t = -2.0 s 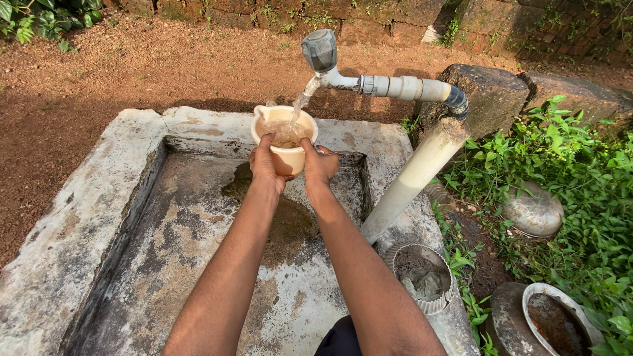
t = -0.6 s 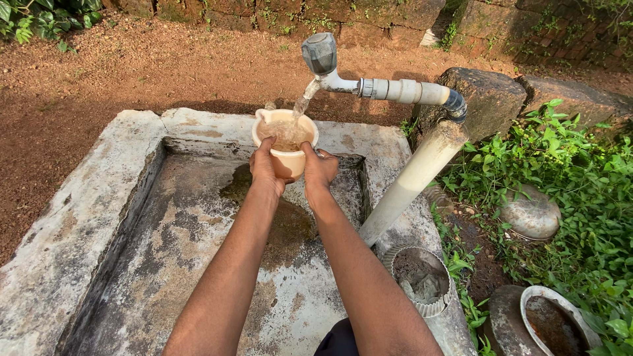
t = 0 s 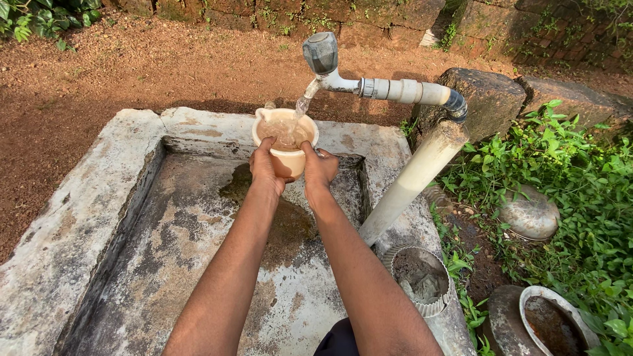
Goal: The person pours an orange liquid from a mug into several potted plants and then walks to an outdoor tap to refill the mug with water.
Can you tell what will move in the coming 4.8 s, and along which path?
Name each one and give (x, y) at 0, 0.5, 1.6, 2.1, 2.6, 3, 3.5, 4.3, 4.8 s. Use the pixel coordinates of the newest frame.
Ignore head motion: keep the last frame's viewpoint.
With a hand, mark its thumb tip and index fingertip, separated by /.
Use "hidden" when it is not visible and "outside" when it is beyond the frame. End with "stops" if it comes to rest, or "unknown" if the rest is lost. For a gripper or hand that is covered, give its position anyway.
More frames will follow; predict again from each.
peach plastic mug: (286, 141) (283, 139) (287, 143) (289, 144) (295, 149) (291, 149) (269, 154) (173, 193) (35, 224)
left hand: (274, 138)/(262, 151) (271, 137)/(268, 145) (332, 60)/(326, 39) (309, 70)/(332, 49) (341, 67)/(326, 51) (333, 70)/(323, 41) (237, 132)/(239, 134) (119, 185)/(126, 176) outside
right hand: (302, 145)/(315, 150) (298, 142)/(312, 147) (301, 141)/(317, 151) (307, 143)/(322, 152) (306, 144)/(321, 153) (306, 147)/(321, 155) (292, 153)/(297, 160) (204, 191)/(228, 183) (94, 216)/(134, 203)

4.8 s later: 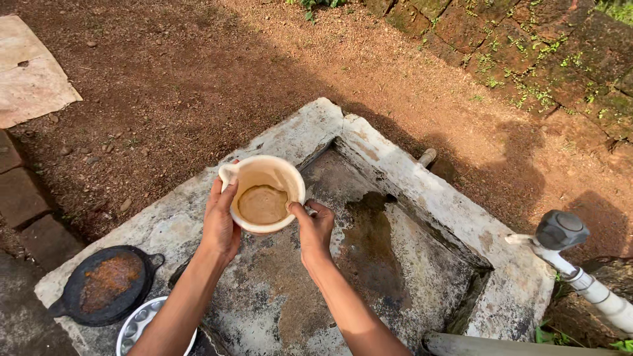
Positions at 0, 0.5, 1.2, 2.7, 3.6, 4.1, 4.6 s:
peach plastic mug: (265, 194) (146, 150) hidden hidden hidden hidden hidden
left hand: (232, 181)/(234, 166) outside/(43, 69) unknown
right hand: (291, 205)/(311, 203) (224, 183)/(250, 183) unknown

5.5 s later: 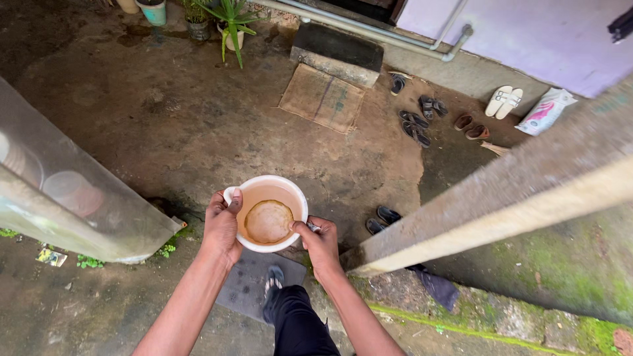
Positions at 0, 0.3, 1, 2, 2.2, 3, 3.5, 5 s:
peach plastic mug: (269, 213) (259, 145) (215, 32) outside outside outside outside outside
left hand: (237, 190)/(240, 191) (229, 126)/(232, 126) (185, 16)/(189, 20) outside outside outside outside outside
right hand: (293, 226)/(291, 230) (279, 156)/(278, 161) (233, 38)/(237, 45) outside outside outside outside outside

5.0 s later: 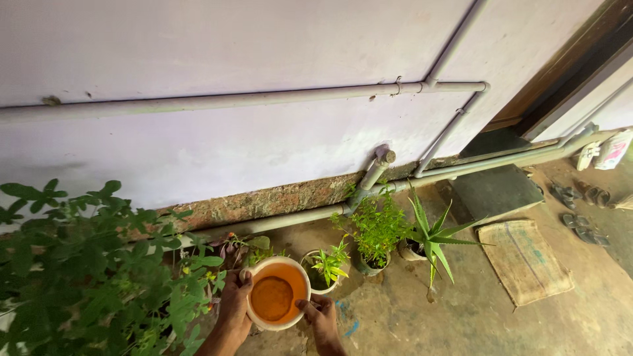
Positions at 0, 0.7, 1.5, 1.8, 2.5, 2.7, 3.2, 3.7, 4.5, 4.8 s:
peach plastic mug: (277, 293) (280, 302) (272, 317) (273, 316) (288, 293) (290, 289) (287, 282) (284, 275) (291, 272) (290, 272)
left hand: (252, 278)/(249, 275) (260, 289)/(261, 288) (258, 307)/(256, 302) (257, 306)/(258, 301) (249, 263)/(249, 264) (255, 269)/(254, 272) (256, 271)/(259, 269) stops
right hand: (300, 301)/(296, 300) (296, 310)/(295, 311) (285, 325)/(286, 330) (286, 323)/(285, 327) (302, 294)/(300, 295) (303, 289)/(302, 290) (295, 275)/(301, 275) (292, 265)/(296, 271) (301, 259)/(301, 266) (297, 261)/(299, 267)

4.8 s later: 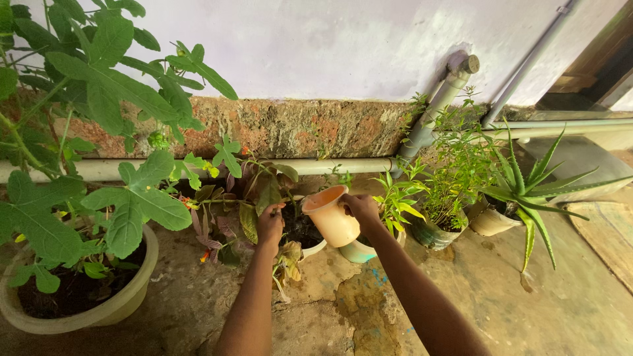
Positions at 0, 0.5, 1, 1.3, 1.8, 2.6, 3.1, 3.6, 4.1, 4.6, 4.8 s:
peach plastic mug: (331, 216) (323, 219) (331, 224) (332, 225) (327, 224) (317, 223) (269, 225) (215, 237) (155, 263) (125, 280) (127, 279)
left hand: (279, 211)/(286, 206) (276, 211)/(284, 207) (285, 211)/(291, 208) (285, 211)/(292, 209) (278, 210)/(287, 208) (244, 203)/(248, 208) (203, 202)/(206, 203) (147, 233)/(141, 257) (90, 280)/(108, 280) (38, 276)/(56, 270) (35, 272)/(54, 266)
right hand: (343, 197)/(346, 208) (333, 200)/(335, 209) (339, 204)/(340, 211) (339, 205)/(339, 212) (345, 206)/(346, 215) (351, 208)/(350, 217) (302, 201)/(303, 213) (245, 206)/(249, 219) (180, 228)/(185, 238) (130, 243)/(145, 243) (126, 242)/(139, 241)

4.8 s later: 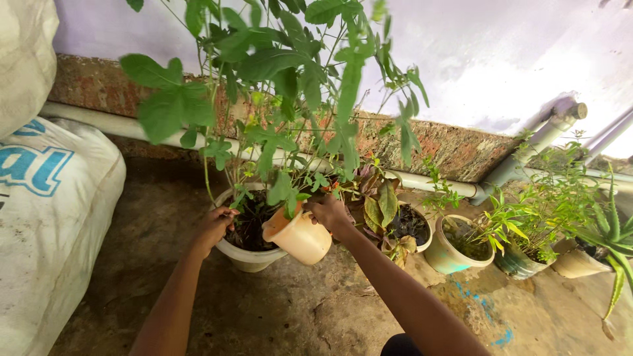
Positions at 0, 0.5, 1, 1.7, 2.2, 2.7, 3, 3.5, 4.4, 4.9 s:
peach plastic mug: (297, 232) (285, 240) (258, 244) (232, 235) (223, 238) (207, 228) (190, 224) (176, 207) (188, 189) (193, 185)
left hand: (231, 215)/(237, 214) (238, 214)/(241, 216) (235, 207)/(236, 207) (221, 220)/(218, 224) (204, 216)/(195, 224) (190, 215)/(187, 221) (179, 197)/(172, 211) (170, 174)/(155, 174) (194, 159)/(178, 156) (203, 156)/(189, 152)
right hand: (304, 205)/(305, 207) (299, 207)/(296, 211) (278, 228)/(268, 235) (221, 236)/(211, 234) (189, 258)/(204, 236) (189, 267)/(185, 245) (222, 238)/(221, 232) (247, 253)/(248, 237) (252, 258)/(261, 253) (252, 258)/(261, 255)

